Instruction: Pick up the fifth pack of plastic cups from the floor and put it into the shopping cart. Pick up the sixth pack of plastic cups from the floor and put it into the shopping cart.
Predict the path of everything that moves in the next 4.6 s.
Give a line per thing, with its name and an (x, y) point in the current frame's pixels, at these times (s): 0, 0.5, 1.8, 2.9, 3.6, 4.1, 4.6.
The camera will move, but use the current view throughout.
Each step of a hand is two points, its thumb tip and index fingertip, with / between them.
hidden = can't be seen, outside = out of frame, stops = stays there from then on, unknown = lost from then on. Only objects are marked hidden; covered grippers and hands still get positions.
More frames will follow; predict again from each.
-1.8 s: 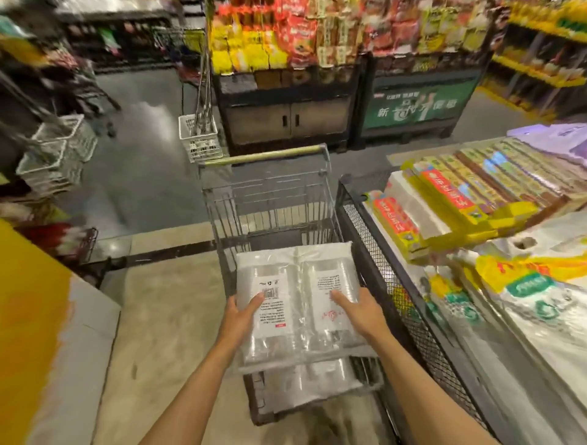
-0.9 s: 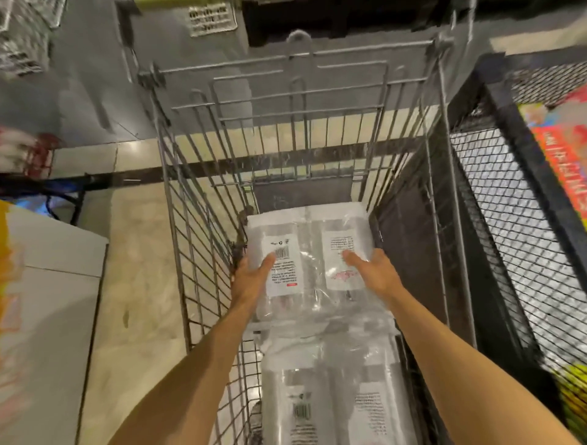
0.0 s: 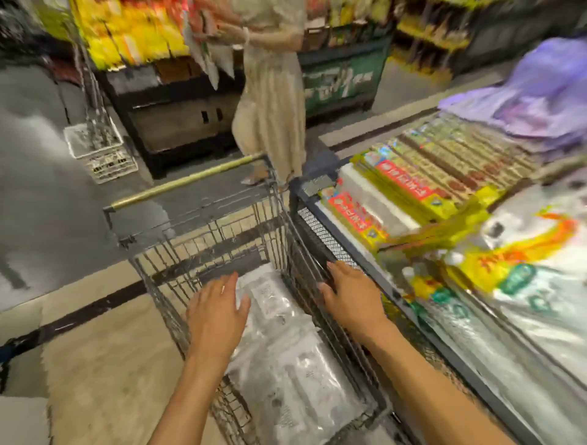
left hand: (248, 291)/(232, 271) (448, 424)/(439, 379) unknown
right hand: (320, 284)/(328, 264) outside unknown

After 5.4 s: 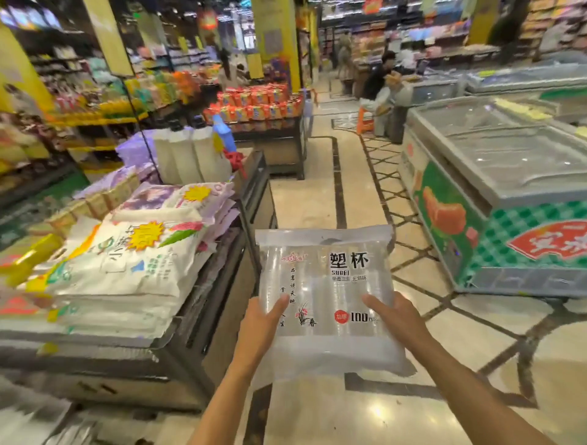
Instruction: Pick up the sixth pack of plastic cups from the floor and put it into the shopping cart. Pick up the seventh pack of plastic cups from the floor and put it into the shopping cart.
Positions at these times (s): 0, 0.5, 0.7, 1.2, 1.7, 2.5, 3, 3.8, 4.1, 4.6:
clear pack of plastic cups, logo side up: (328, 298) (136, 403) (51, 443) outside outside outside outside outside hidden hidden
left hand: (288, 293)/(277, 302) (77, 436)/outside outside outside outside outside outside outside (83, 337)/(100, 316) outside
right hand: (362, 296)/(369, 298) (179, 364)/(190, 353) (97, 395)/(107, 384) outside outside outside/(18, 433) outside (50, 325)/(79, 309) (134, 393)/(171, 376) outside

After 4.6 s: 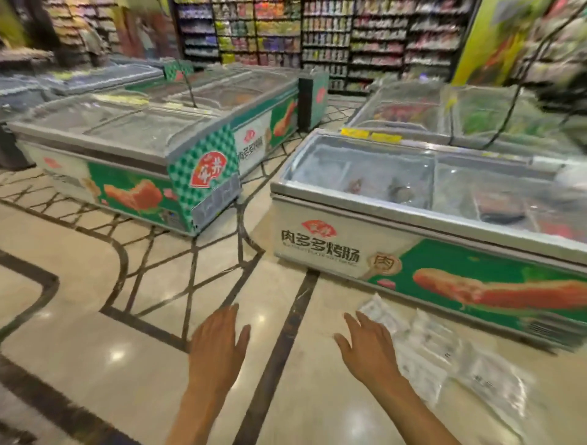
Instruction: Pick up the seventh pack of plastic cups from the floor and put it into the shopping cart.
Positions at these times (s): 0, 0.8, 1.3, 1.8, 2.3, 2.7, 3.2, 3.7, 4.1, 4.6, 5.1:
clear pack of plastic cups, barcode side up: (381, 315) (381, 315) (381, 315) (381, 315) (379, 318) (379, 313) (389, 272) (342, 202) (280, 171) (183, 232) outside
left hand: (247, 323)/(235, 303) (340, 241)/(338, 235) (366, 255)/(364, 245) (364, 295)/(365, 288) (371, 309)/(363, 309) (370, 305)/(362, 302) (377, 265)/(365, 265) (326, 202)/(313, 204) (263, 173)/(245, 181) (166, 245)/(145, 273) outside
right hand: (337, 331)/(345, 311) (398, 279)/(412, 280) (404, 288)/(415, 291) (389, 324)/(397, 329) (384, 330)/(389, 339) (389, 320)/(392, 333) (403, 278)/(416, 288) (358, 202)/(364, 203) (296, 166)/(299, 166) (196, 217)/(194, 222) outside

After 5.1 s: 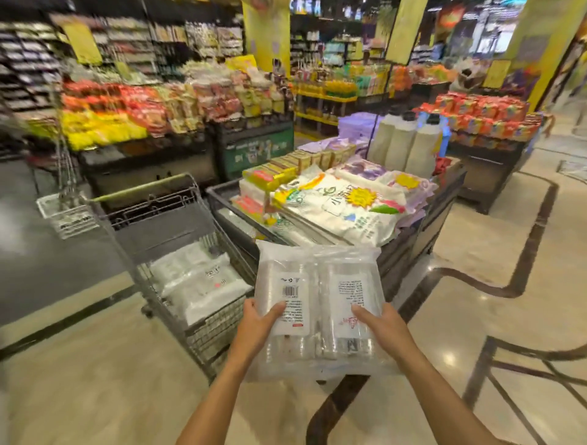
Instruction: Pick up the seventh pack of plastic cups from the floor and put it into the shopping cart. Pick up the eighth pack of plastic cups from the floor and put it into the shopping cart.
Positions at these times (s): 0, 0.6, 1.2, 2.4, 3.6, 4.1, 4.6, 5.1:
clear pack of plastic cups, barcode side up: (318, 307) (198, 269) (174, 224) (182, 250) stops
metal shopping cart with yellow handle: (179, 266) (179, 266) (179, 266) (179, 266) (179, 266) (185, 255) (178, 255) (176, 262)
left hand: (285, 306)/(266, 304) (174, 274)/(163, 278) (154, 230)/(144, 239) (171, 255)/(160, 263) (133, 250)/(140, 246) (135, 266)/(143, 267) (132, 267)/(135, 270) (130, 281)/(133, 282)
right hand: (352, 311)/(355, 307) (224, 263)/(231, 264) (194, 219)/(197, 222) (197, 246)/(209, 252) (164, 264)/(178, 266) (148, 277)/(160, 290) (147, 283)/(157, 294) (143, 298)/(151, 316)

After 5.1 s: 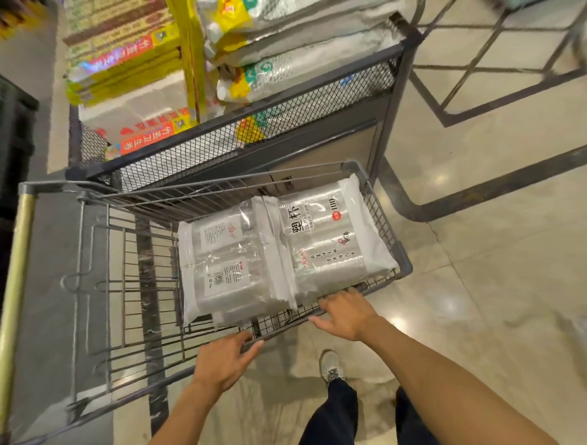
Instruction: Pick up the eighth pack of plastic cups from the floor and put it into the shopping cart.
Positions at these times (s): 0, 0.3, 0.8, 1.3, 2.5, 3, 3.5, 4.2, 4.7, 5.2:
metal shopping cart with yellow handle: (225, 271) (252, 263) (308, 247) (354, 223) (448, 170) (372, 161) stops
left hand: (263, 340)/(250, 341) (309, 335)/(287, 340) (392, 311)/(361, 312) (457, 276)/(427, 283) outside/(537, 214) outside outside outside outside outside
right hand: (310, 316)/(329, 313) (353, 309)/(366, 304) (433, 285)/(432, 281) (502, 255)/(495, 256) outside outside outside outside outside outside

